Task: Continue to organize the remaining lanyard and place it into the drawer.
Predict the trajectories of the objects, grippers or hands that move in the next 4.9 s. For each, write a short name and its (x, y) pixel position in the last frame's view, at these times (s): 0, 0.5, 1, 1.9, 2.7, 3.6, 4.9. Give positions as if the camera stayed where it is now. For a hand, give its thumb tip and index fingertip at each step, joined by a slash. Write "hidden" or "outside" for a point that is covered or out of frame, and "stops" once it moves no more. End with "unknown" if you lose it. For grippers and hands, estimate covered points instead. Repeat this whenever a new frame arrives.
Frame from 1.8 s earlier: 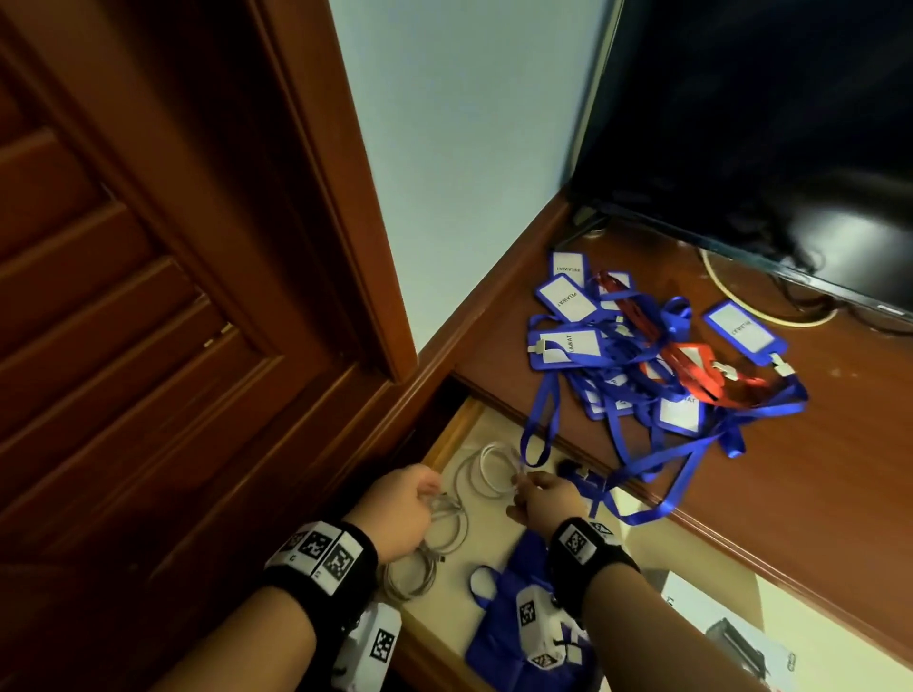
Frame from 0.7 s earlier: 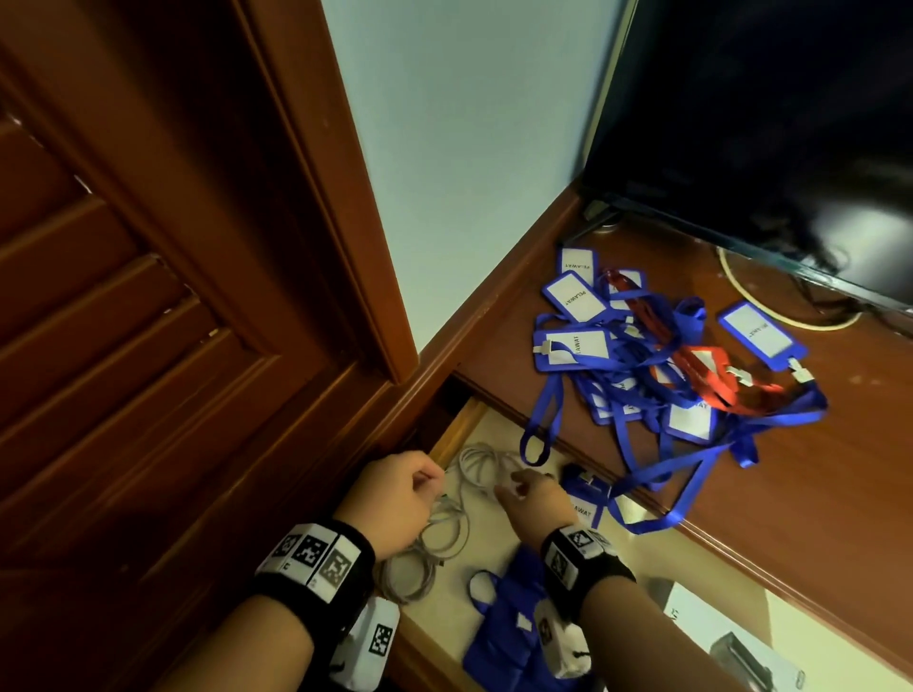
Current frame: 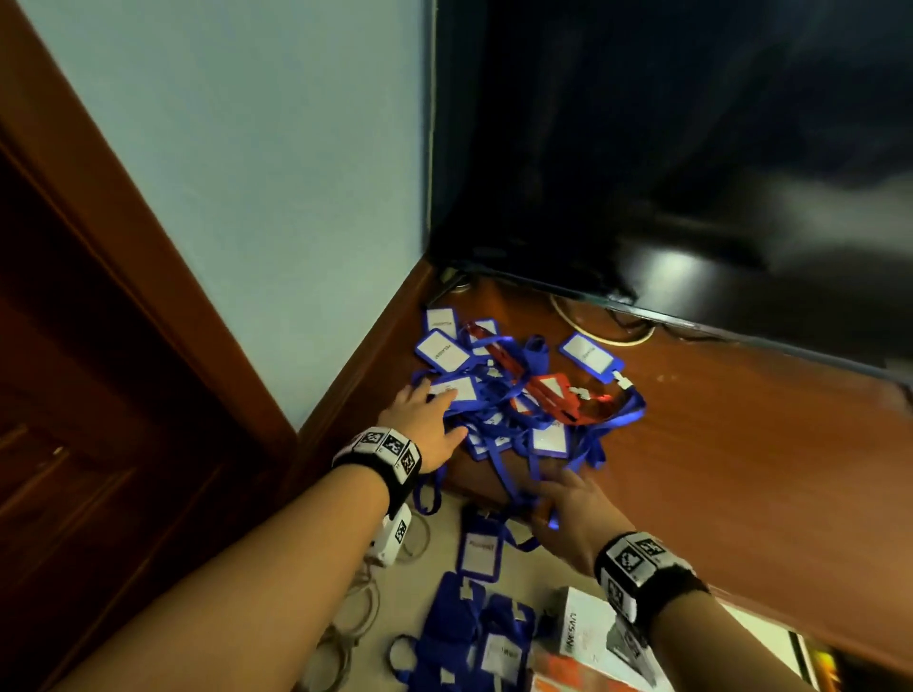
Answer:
blue badge with lanyard: (455, 392) (458, 391) (551, 327) outside (812, 392) (616, 509) (425, 578)
left hand: (463, 429)/(453, 390) (459, 389)/(452, 387) (523, 167)/(530, 184) (752, 365)/(746, 404) (607, 454)/(563, 487) (585, 529)/(583, 548) (441, 600)/(432, 570)
right hand: (533, 517)/(521, 491) (539, 474)/(539, 445) (571, 329)/(564, 317) outside outside (634, 525)/(657, 551) (527, 587)/(531, 579)

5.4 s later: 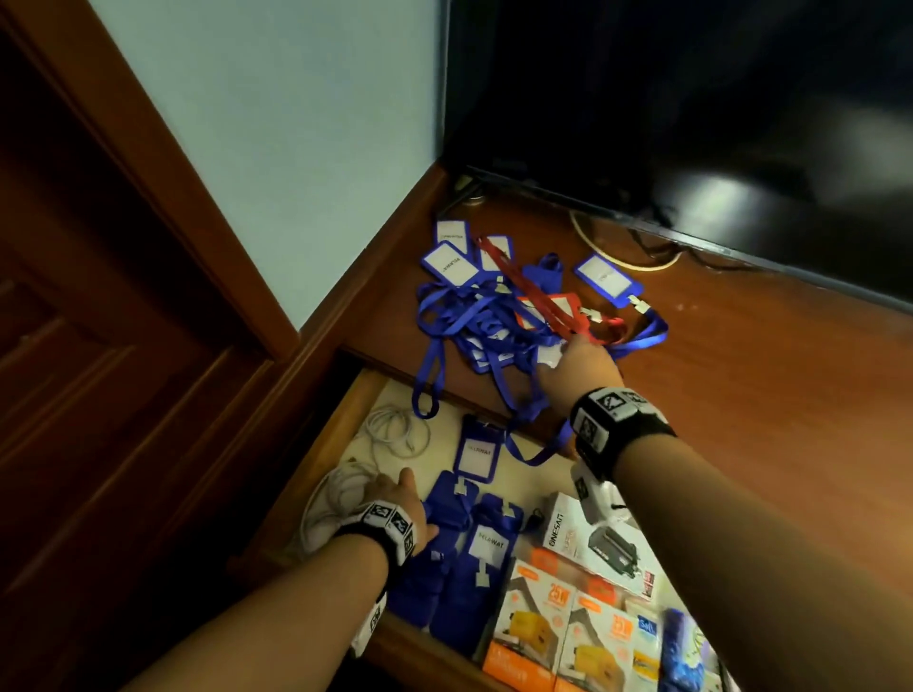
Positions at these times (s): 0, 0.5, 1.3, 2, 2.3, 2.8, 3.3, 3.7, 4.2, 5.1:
blue badge with lanyard: (408, 513) (395, 540) (370, 578) hidden hidden hidden (380, 558) stops
blue badge with lanyard: (551, 354) (548, 354) (617, 364) outside outside outside (808, 306) (579, 463) (526, 416) (419, 477)
left hand: (435, 523)/(398, 464) (376, 538)/(391, 505) (390, 543)/(404, 514) (731, 206)/(723, 245) outside (752, 355)/(660, 377) (625, 355)/(583, 377) (569, 390)/(538, 379) (483, 425)/(511, 389) (414, 455)/(418, 432)
right hand: (539, 366)/(567, 351) (539, 352)/(571, 373) (623, 364)/(637, 366) outside (848, 273)/(902, 281) outside (789, 312)/(827, 333) (607, 443)/(639, 440) (534, 436)/(557, 455) (530, 367)/(533, 344)

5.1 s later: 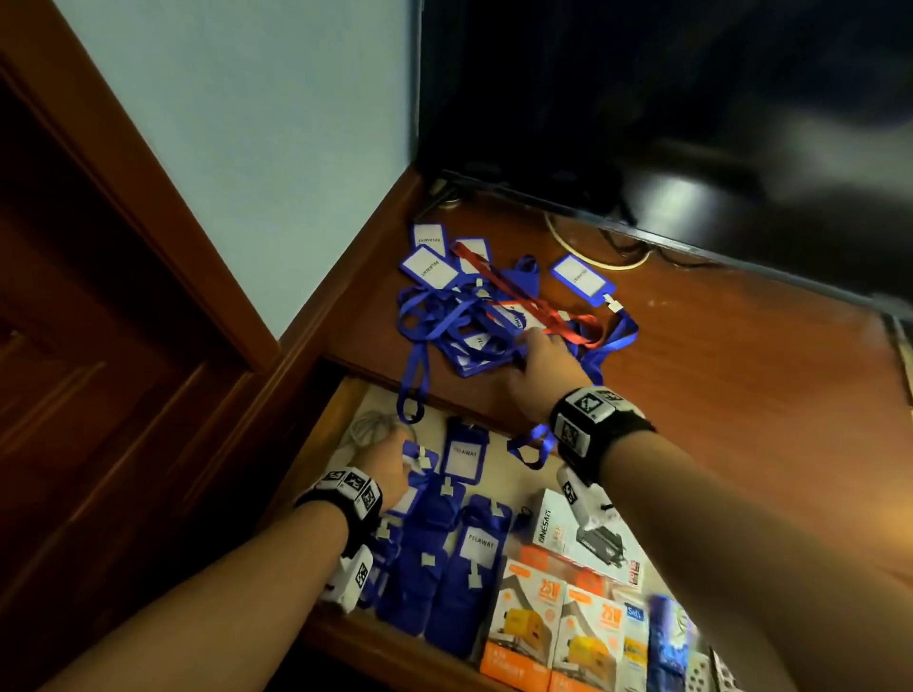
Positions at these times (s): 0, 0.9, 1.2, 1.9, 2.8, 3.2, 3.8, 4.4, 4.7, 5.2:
blue badge with lanyard: (409, 482) (402, 482) (400, 505) stops
red badge with lanyard: (519, 317) (527, 341) (536, 354) (633, 197) (732, 52) (641, 294) (602, 283) (559, 319) (563, 347) (510, 420)
left hand: (401, 460)/(404, 437) (394, 478)/(393, 469) (410, 440)/(408, 446) (596, 210)/(553, 149) outside (652, 246)/(651, 235) (603, 234)/(599, 221) (561, 276)/(554, 263) (552, 294)/(543, 279) (470, 397)/(458, 398)
right hand: (516, 368)/(517, 345) (544, 364)/(543, 356) (545, 375)/(552, 331) (663, 205)/(664, 199) (827, 240)/(797, 268) (825, 181)/(804, 237) (718, 231)/(709, 252) (650, 268)/(656, 306) (612, 323)/(631, 358) (548, 399)/(521, 400)

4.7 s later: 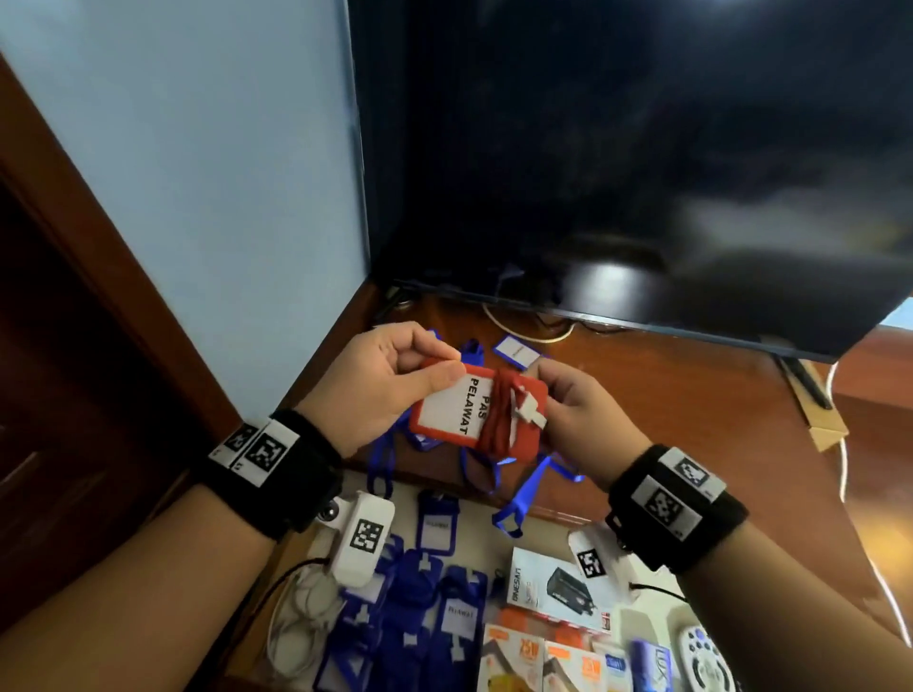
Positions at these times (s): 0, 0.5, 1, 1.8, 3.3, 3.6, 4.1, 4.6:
red badge with lanyard: (478, 408) (454, 476) (433, 540) (405, 522) (392, 511) stops
blue badge with lanyard: hidden (482, 415) (482, 415) (482, 415) (552, 361) (589, 298) (729, 215) (674, 262)
left hand: (455, 371)/(451, 361) (420, 461)/(411, 464) (432, 502)/(437, 494) (402, 498)/(397, 514) (407, 551)/(394, 521) (470, 492)/(429, 501) (637, 264)/(601, 295) (548, 337)/(518, 371)
right hand: (511, 386)/(526, 410) (477, 452)/(459, 457) (444, 486)/(448, 507) (511, 551)/(522, 570) (557, 349)/(582, 366) (602, 286)/(619, 299) (734, 227)/(761, 242) (697, 276)/(715, 300)

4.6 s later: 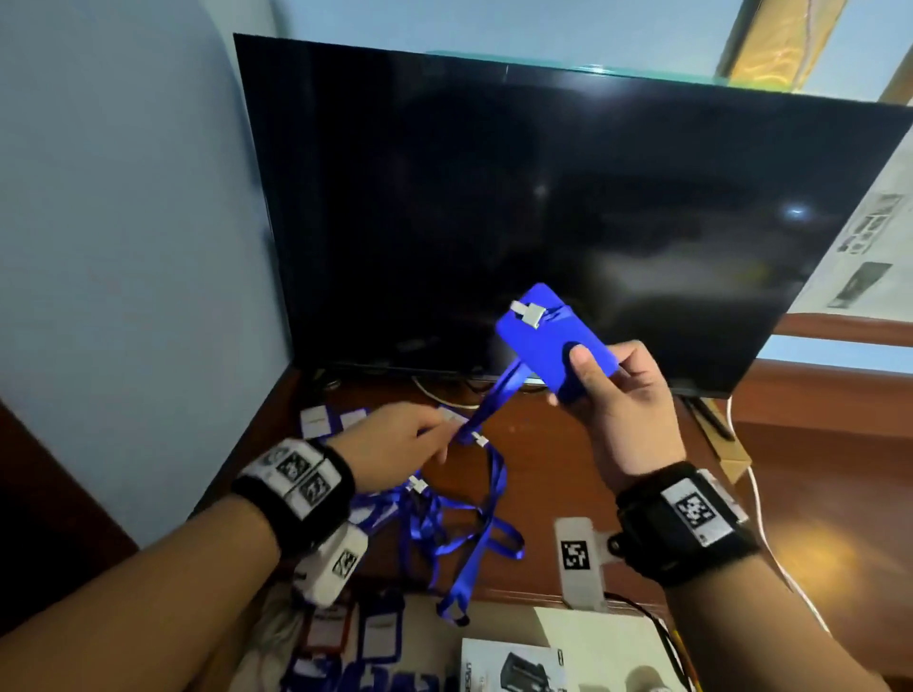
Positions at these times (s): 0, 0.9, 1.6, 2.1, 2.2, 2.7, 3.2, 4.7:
blue badge with lanyard: (556, 342) (443, 542) (435, 566) (404, 638) (412, 635) (423, 641) stops
blue badge with lanyard: (385, 465) (385, 465) (385, 465) (385, 465) (385, 465) (385, 465) (385, 465) (430, 421)
left hand: (459, 419)/(435, 456) (446, 466)/(432, 465) (397, 532)/(431, 538) (405, 615)/(397, 636) (413, 612)/(408, 625) (422, 620)/(402, 612) (352, 629)/(350, 643) (375, 517)/(358, 515)
right hand: (575, 355)/(594, 375) (457, 533)/(469, 530) (448, 576)/(459, 605) (476, 667)/(490, 678) (489, 657)/(499, 665) (491, 633)/(494, 636) (389, 538)/(391, 522) (447, 408)/(455, 400)

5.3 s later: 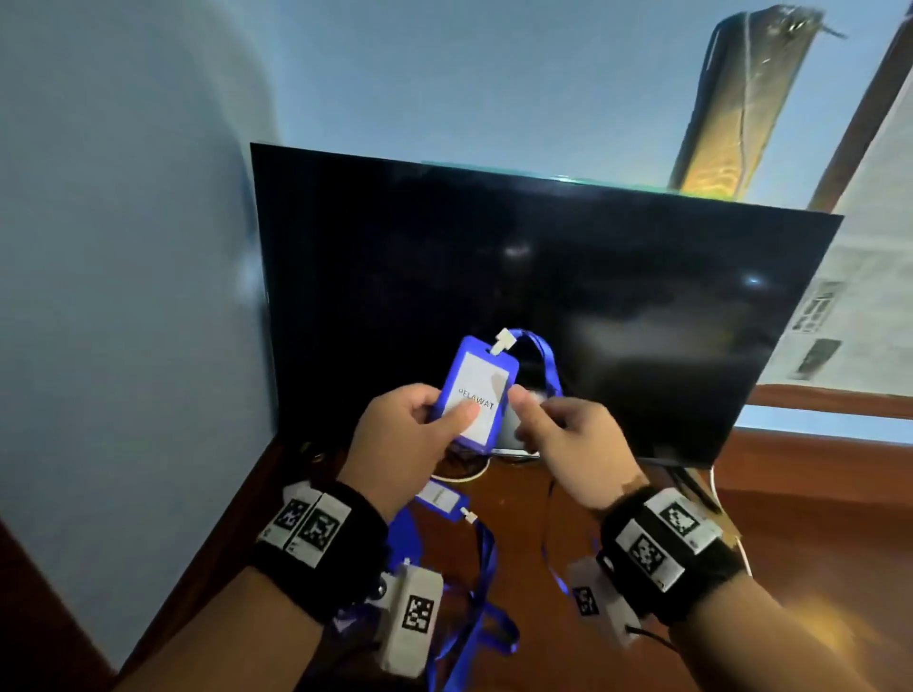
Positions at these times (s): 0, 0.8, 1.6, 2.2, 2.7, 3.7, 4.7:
blue badge with lanyard: (475, 395) (593, 410) (487, 592) (474, 546) (410, 634) outside outside
left hand: (472, 403)/(462, 412) (534, 517)/(537, 539) (465, 547)/(433, 578) (435, 553)/(433, 604) (397, 584)/(410, 599) outside (373, 553)/(359, 493)
right hand: (511, 392)/(526, 436) (599, 392)/(610, 404) (488, 561)/(502, 566) (494, 515)/(497, 533) (414, 643)/(426, 626) (445, 649)/(444, 642) (417, 527)/(419, 520)

